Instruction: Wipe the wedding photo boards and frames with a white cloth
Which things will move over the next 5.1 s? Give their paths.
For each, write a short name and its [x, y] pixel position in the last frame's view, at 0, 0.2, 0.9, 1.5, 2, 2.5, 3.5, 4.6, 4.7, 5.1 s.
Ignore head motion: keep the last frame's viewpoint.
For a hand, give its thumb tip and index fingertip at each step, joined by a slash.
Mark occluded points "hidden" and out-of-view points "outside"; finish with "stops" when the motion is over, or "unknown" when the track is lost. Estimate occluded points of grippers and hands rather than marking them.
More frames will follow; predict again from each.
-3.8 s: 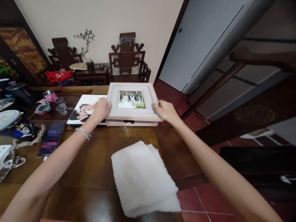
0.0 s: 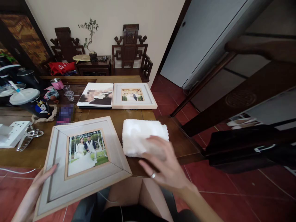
light wooden frame with garden wedding photo: [86, 154] [86, 154] [118, 143] [122, 138] [123, 137] [123, 139] [123, 137] [121, 137] stops
white cloth: [145, 137] [146, 138] [183, 126] [156, 134] [139, 108] [126, 113] [153, 133] [161, 155] [158, 153] [113, 113]
left hand: [56, 165]/[60, 163] [59, 166]/[61, 161] [93, 144]/[93, 143] [97, 136]/[95, 132] [98, 138]/[106, 129] [97, 139]/[106, 131] [101, 139]/[105, 130] [98, 137]/[105, 130] stops
right hand: [146, 157]/[140, 150] [138, 154]/[129, 150] [192, 124]/[205, 112] [160, 152]/[143, 150] [150, 124]/[132, 117] [127, 121]/[114, 121] [157, 150]/[138, 141] [164, 180]/[145, 171] [160, 172]/[141, 164] [112, 123]/[103, 122]

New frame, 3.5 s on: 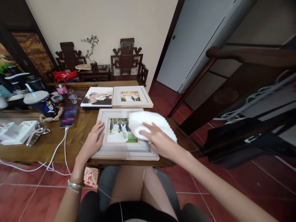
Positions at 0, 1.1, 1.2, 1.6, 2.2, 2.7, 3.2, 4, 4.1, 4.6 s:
white cloth: [150, 126] [158, 144] [155, 142] [114, 111] [150, 117] [148, 112] [160, 150] [147, 137] [147, 145] [134, 111]
right hand: [154, 140]/[138, 134] [161, 165]/[145, 159] [157, 158]/[141, 153] [113, 119]/[105, 119] [150, 126]/[139, 125] [146, 120]/[138, 118] [164, 171]/[144, 164] [144, 152]/[130, 146] [148, 166]/[130, 161] [133, 123]/[121, 119]

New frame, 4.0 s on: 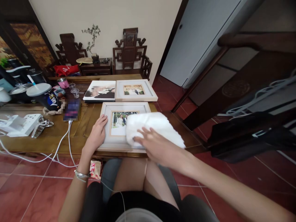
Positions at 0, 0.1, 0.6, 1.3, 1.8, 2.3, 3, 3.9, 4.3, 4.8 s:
white cloth: [152, 129] [152, 137] [138, 104] [143, 99] [145, 134] [126, 104] [147, 131] [129, 132] [167, 130] [172, 137]
right hand: [149, 144]/[134, 139] [153, 158]/[135, 153] [137, 117]/[125, 112] [144, 113]/[128, 109] [148, 152]/[130, 152] [124, 115]/[114, 112] [144, 147]/[131, 149] [124, 149]/[116, 146] [166, 147]/[150, 143] [169, 155]/[152, 152]

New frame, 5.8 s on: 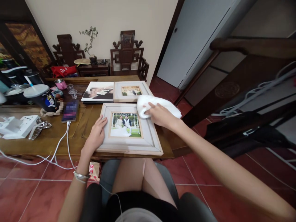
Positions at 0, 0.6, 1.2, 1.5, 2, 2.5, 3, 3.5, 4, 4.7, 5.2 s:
white cloth: [157, 107] [154, 110] [161, 132] [144, 105] [148, 138] [137, 110] [136, 125] [135, 123] [131, 115] [146, 134] [129, 108]
left hand: [103, 127]/[110, 120] [103, 127]/[110, 120] [104, 127]/[110, 120] [104, 127]/[110, 120] [104, 127]/[110, 120] [104, 127]/[110, 120] [104, 127]/[109, 120] [104, 126]/[110, 120] [105, 126]/[109, 120] [104, 126]/[110, 121] [107, 123]/[107, 113]
right hand: [155, 115]/[145, 115] [152, 120]/[141, 120] [160, 146]/[142, 141] [142, 114]/[132, 111] [149, 156]/[133, 154] [138, 122]/[125, 119] [139, 139]/[122, 135] [138, 137]/[121, 135] [133, 128]/[118, 126] [153, 151]/[135, 156] [124, 118]/[114, 116]

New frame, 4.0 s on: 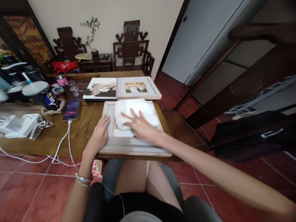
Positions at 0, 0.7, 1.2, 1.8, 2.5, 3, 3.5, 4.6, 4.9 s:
white cloth: [136, 114] [152, 137] [133, 107] [124, 131] [138, 136] [182, 137] [132, 96] [170, 127] [158, 104]
left hand: [107, 126]/[112, 119] [107, 126]/[113, 120] [109, 123]/[109, 112] [95, 120]/[107, 111] [109, 126]/[112, 117] [108, 129]/[115, 120] [106, 129]/[114, 121] stops
right hand: [138, 129]/[122, 126] [160, 155]/[140, 159] [128, 118]/[117, 115] [117, 146]/[109, 143] [129, 157]/[122, 154] [179, 158]/[161, 157] [130, 109]/[119, 109] [173, 141]/[155, 141] [156, 114]/[145, 112]

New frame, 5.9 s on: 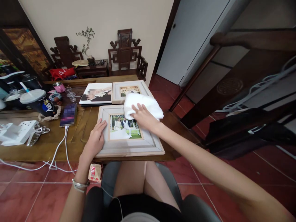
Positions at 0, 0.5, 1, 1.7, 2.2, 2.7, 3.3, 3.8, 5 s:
white cloth: [142, 106] [151, 144] [139, 111] [131, 109] [135, 142] [119, 113] [146, 139] [146, 139] [147, 104]
left hand: [102, 132]/[109, 123] [103, 131]/[108, 123] [103, 130]/[109, 124] [104, 130]/[109, 123] [105, 129]/[109, 123] [104, 128]/[101, 113] [106, 127]/[107, 120] [104, 130]/[107, 121] [102, 132]/[112, 125]
right hand: [141, 117]/[131, 115] [151, 165]/[136, 159] [137, 124]/[126, 120] [131, 122]/[119, 118] [142, 162]/[124, 165] [111, 120]/[105, 118] [143, 160]/[132, 160] [145, 162]/[132, 161] [147, 113]/[136, 114]

